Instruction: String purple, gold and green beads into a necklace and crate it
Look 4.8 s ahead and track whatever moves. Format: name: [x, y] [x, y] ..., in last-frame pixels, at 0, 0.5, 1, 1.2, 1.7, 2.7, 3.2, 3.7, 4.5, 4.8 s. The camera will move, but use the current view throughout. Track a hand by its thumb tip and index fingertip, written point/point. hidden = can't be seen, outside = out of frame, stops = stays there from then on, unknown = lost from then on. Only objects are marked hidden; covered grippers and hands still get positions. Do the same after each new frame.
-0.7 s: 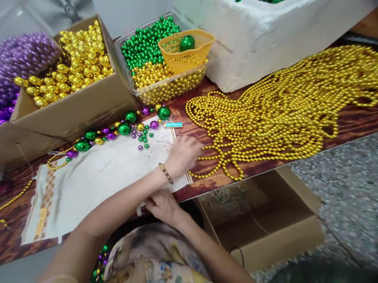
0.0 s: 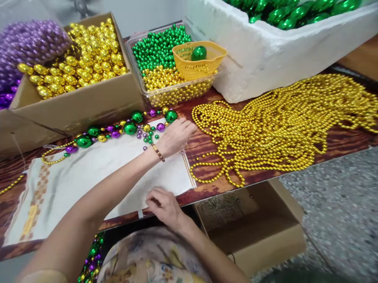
long beading needle: hidden [123, 205] [120, 196] [119, 196] [118, 192] [126, 183] [124, 182] [120, 187] [118, 182] [116, 178]
thin white thread: hidden [134, 171] [127, 173] [126, 174] [124, 176] [130, 177] [152, 173] [134, 176] [124, 176] [123, 176]
left hand: [190, 132]/[194, 132] [131, 180]/[137, 173] [125, 182]/[133, 173] [124, 183]/[131, 174] [123, 185]/[129, 177] [122, 186]/[136, 179] [123, 184]/[133, 177] [122, 187]/[133, 179] [121, 178]/[129, 170] [119, 175]/[127, 167]
right hand: [150, 199]/[148, 205] [140, 176]/[140, 179] [129, 177]/[130, 181] [128, 177]/[128, 181] [126, 177]/[126, 182] [129, 176]/[130, 180] [206, 162]/[205, 164] [144, 172]/[141, 174] [123, 178]/[127, 176] [126, 177]/[131, 181]

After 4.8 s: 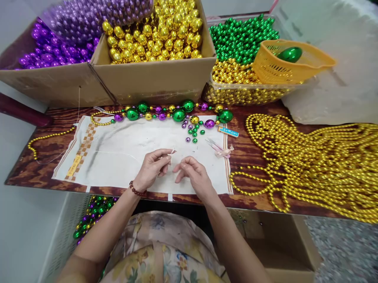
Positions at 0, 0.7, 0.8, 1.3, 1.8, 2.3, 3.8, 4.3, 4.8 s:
long beading needle: [167, 159] [165, 155] [168, 158] [162, 153] [149, 146] [176, 183] [158, 174] [161, 175] [165, 174]
thin white thread: [174, 160] [178, 160] [179, 158] [180, 159] [182, 159] [184, 181] [138, 162] [138, 161] [143, 161]
pink thread snips: [220, 149] [220, 149] [220, 149] [220, 149] [220, 149] [220, 149] [188, 166] [181, 165] [217, 152]
left hand: [174, 157]/[176, 152] [173, 156]/[175, 151] [175, 159]/[178, 154] [169, 153]/[171, 148] [155, 145]/[156, 143] [190, 178]/[187, 179] [167, 163]/[166, 165] [169, 164]/[168, 166] [171, 165]/[169, 168]
right hand: [179, 161]/[180, 167] [185, 168]/[186, 175] [184, 165]/[182, 165] [191, 172]/[189, 179] [215, 175]/[210, 180] [190, 187]/[186, 190] [186, 168]/[185, 166] [181, 165]/[180, 164] [197, 159]/[194, 156]

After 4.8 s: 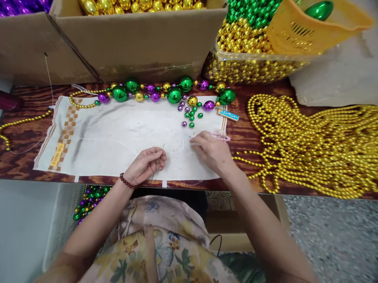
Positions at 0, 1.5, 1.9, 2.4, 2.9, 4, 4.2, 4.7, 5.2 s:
long beading needle: [158, 162] [173, 167] [172, 170] [171, 173] [172, 171] [136, 148] [129, 147] [141, 224] hidden
thin white thread: [133, 149] [179, 158] [184, 158] [183, 161] [183, 162] [197, 151] [208, 181] [187, 202] [201, 200]
left hand: [164, 153]/[163, 155] [184, 164]/[183, 168] [182, 164]/[181, 161] [184, 164]/[185, 162] [183, 165]/[184, 163] [145, 151]/[151, 140] [131, 149]/[138, 136] [139, 204]/[170, 205] [189, 217]/[203, 211]
right hand: [193, 144]/[190, 141] [180, 158]/[180, 160] [187, 162]/[185, 166] [186, 164]/[185, 170] [186, 163]/[186, 168] [257, 168]/[253, 173] [265, 202]/[269, 210] [222, 220]/[221, 224] [182, 150]/[179, 149]

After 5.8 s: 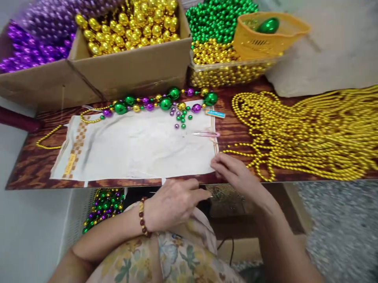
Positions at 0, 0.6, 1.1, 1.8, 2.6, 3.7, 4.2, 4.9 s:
long beading needle: hidden [180, 169] [216, 148] [196, 144] [179, 143] hidden hidden [158, 137]
thin white thread: [211, 185] [210, 201] [188, 160] [190, 189] [185, 185] hidden hidden hidden
small green bead: [183, 127] [183, 127] [183, 127] [175, 118] [162, 123] hidden hidden [163, 149]
left hand: [196, 197]/[208, 196] [208, 178]/[210, 178] [184, 127]/[185, 127] [177, 116]/[180, 116] [161, 120]/[163, 118] [106, 98]/[110, 98] [64, 71]/[57, 69] [123, 107]/[128, 105]
right hand: [212, 165]/[217, 173] [215, 176]/[204, 181] [221, 163]/[216, 165] [204, 160]/[200, 160] [190, 157]/[185, 159] unknown

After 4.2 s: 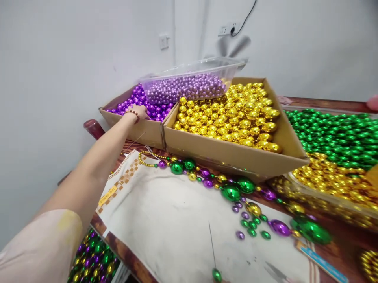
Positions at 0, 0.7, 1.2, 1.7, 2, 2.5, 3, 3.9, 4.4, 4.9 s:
long beading needle: hidden [211, 244] [208, 257] [207, 255] [207, 253] [207, 258] [208, 269] [206, 263] [205, 264] [199, 261]
small green bead: hidden [214, 277] outside outside outside [210, 280] outside outside outside outside
purple oval bead: hidden [192, 202] [200, 219] [200, 217] [203, 222] [206, 238] [212, 254] [208, 242] [211, 250] [202, 238]
left hand: [150, 121]/[147, 118] [193, 196]/[195, 189] [203, 219]/[202, 205] [203, 217]/[202, 205] [210, 229]/[204, 204] [216, 254]/[210, 226] [230, 282]/[218, 243] [209, 246]/[211, 224] [218, 263]/[212, 235] [208, 250]/[203, 224]

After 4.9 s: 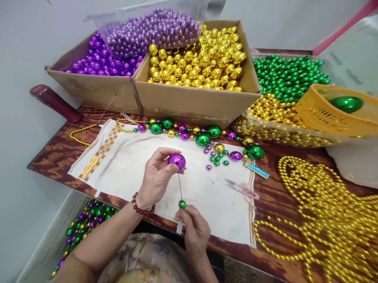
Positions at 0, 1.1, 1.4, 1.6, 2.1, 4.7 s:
long beading needle: [180, 187] [177, 177] [176, 179] [175, 176] [177, 180] [193, 182]
small green bead: [182, 204] [179, 190] [179, 193] [177, 190] [179, 195] [194, 200]
purple oval bead: [177, 162] [174, 156] [170, 156] [171, 157] [172, 158] [184, 139]
left hand: [180, 165]/[178, 154] [173, 153]/[174, 149] [173, 155]/[172, 149] [176, 159]/[172, 151] [179, 160]/[172, 151] [163, 131]/[162, 114]
right hand: [184, 210]/[178, 213] [180, 197]/[175, 198] [181, 200]/[176, 200] [180, 199]/[175, 201] [181, 203]/[176, 203] [194, 206]/[190, 209]

